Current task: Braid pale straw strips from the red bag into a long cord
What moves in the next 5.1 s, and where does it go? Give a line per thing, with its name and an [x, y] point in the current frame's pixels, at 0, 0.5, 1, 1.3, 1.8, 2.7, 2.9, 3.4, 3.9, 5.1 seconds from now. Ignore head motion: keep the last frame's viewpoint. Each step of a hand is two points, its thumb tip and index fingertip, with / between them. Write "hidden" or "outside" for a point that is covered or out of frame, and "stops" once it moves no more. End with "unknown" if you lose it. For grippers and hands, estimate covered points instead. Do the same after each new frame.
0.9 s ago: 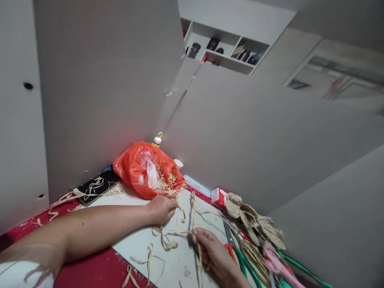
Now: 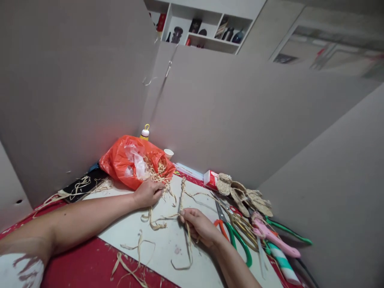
braided straw cord: [181, 200] [182, 200] [178, 202] [181, 201] [185, 197] [192, 192] [192, 193] [191, 194] [191, 193] [188, 196]
pale straw strip: [171, 193] [172, 192] [171, 189] [174, 192] [170, 186] [173, 186] [174, 189] [175, 188] [181, 206] hidden
right hand: [180, 210]/[184, 222] [181, 211]/[185, 223] [179, 215]/[184, 228] [179, 212]/[181, 226] [180, 208]/[182, 221] [185, 202]/[185, 213] [186, 202]/[185, 212] [184, 205]/[185, 215] [188, 202]/[188, 214] [186, 207]/[186, 217]

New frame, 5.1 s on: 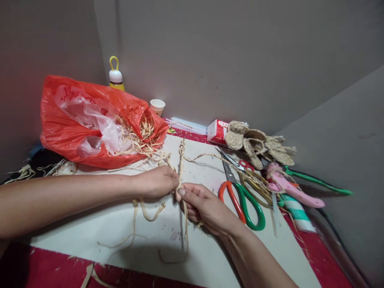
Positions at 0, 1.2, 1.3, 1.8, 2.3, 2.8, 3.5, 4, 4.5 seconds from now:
left hand: [177, 187]/[177, 197] [179, 193]/[177, 198] [178, 192]/[177, 198] [173, 188]/[173, 192] [182, 189]/[173, 197] [181, 192]/[172, 198] [185, 190]/[178, 199] [185, 188]/[178, 198] [184, 192]/[177, 199]
right hand: [178, 188]/[180, 199] [179, 193]/[180, 205] [179, 193]/[179, 205] [177, 194]/[181, 207] [178, 194]/[171, 201] [182, 193]/[190, 207] [171, 226]/[164, 227] [188, 179]/[185, 191] [178, 189]/[186, 202]

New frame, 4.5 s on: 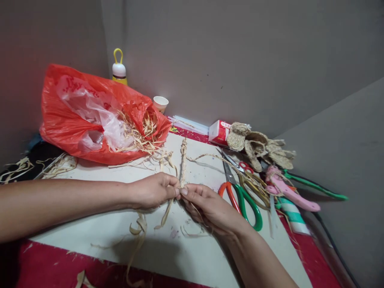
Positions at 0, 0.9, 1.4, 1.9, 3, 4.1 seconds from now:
pale straw strip: hidden hidden hidden hidden [165, 172] [157, 179]
left hand: [186, 192]/[179, 198] [186, 191]/[179, 199] [156, 178]/[146, 187] [160, 143]/[154, 150] [157, 126]/[153, 133] [155, 145]/[155, 149]
right hand: [180, 189]/[187, 202] [182, 188]/[191, 199] [181, 188]/[196, 201] stops

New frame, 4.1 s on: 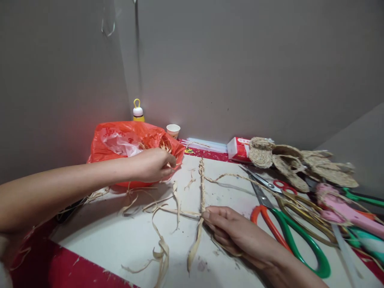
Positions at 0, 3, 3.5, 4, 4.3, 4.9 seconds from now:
pale straw strip: [176, 200] hidden hidden hidden [199, 213] [197, 220]
left hand: [171, 169]/[172, 172] [181, 225]/[209, 220] unknown

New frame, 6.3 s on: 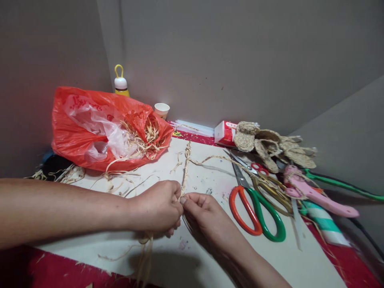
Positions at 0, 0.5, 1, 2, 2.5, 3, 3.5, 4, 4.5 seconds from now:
left hand: [182, 212]/[182, 205] [180, 212]/[181, 205] [179, 200]/[179, 204] [186, 200]/[181, 207] [185, 201]/[179, 206] [186, 197]/[178, 203] [189, 198]/[184, 207] [189, 197]/[184, 206] [187, 201]/[185, 213]
right hand: [177, 196]/[185, 215] [178, 195]/[189, 213] [179, 196]/[186, 212] [183, 202]/[184, 215] [188, 200]/[198, 216] [187, 211]/[187, 220] [184, 231]/[174, 229] [211, 187]/[209, 198] [183, 195]/[190, 216]

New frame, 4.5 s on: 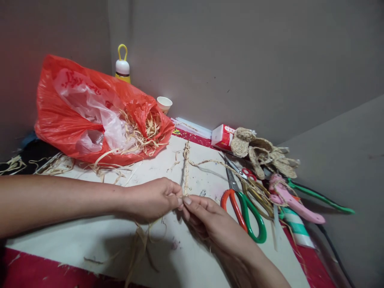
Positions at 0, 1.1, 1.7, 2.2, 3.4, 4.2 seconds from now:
pale straw strip: hidden hidden hidden hidden [152, 167] [134, 166]
left hand: [186, 203]/[183, 214] [181, 219]/[186, 210] [154, 174]/[143, 188] [136, 111]/[132, 120] [153, 172]/[157, 171] [165, 142]/[154, 149]
right hand: [182, 197]/[187, 218] [179, 200]/[186, 220] [179, 204]/[180, 214] [183, 203]/[185, 210] [181, 201]/[183, 208] [179, 200]/[181, 208]

